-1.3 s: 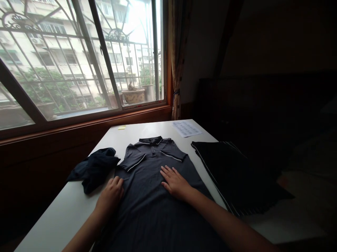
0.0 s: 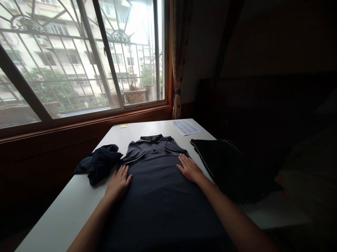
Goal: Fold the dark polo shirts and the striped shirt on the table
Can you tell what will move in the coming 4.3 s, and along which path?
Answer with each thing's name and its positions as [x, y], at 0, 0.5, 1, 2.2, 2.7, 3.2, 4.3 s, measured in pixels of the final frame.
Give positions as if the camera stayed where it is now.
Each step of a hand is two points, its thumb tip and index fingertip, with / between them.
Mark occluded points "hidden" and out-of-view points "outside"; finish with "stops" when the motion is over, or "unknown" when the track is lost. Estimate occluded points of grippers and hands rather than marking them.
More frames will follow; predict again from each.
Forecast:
left hand: [131, 176]/[127, 167] [144, 174]/[143, 166] [149, 159]/[144, 153] [133, 176]/[128, 167] [139, 171]/[139, 162] [152, 153]/[150, 147] [151, 166]/[150, 157]
right hand: [177, 165]/[179, 156] [166, 166]/[167, 159] [160, 158]/[164, 151] [179, 165]/[182, 157] [178, 162]/[177, 155] [162, 149]/[162, 143] [159, 162]/[159, 154]

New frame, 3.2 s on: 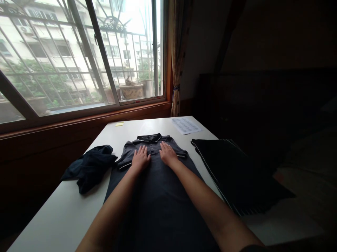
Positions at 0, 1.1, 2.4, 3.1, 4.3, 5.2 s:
left hand: [150, 155]/[147, 148] [149, 169]/[148, 160] [151, 209]/[153, 191] [126, 212]/[127, 191] [123, 218]/[124, 196] [121, 216]/[124, 199]
right hand: [161, 150]/[161, 144] [158, 165]/[157, 156] [166, 197]/[164, 180] [193, 191]/[194, 176] [196, 189]/[194, 178] [212, 206]/[205, 193]

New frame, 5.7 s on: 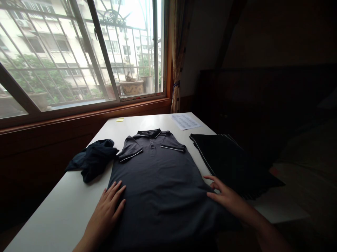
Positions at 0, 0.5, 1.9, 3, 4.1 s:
dark gray polo shirt with white trim: [157, 183] [162, 182] [166, 169] [162, 160] [168, 160]
left hand: [123, 201]/[126, 187] [128, 186]/[130, 179] [146, 135]/[145, 133] [123, 136]/[124, 134] [137, 195]/[140, 197]
right hand: [209, 193]/[203, 178] [221, 187]/[215, 178] [230, 193]/[223, 185] [200, 131]/[201, 130] [209, 141]/[208, 139]

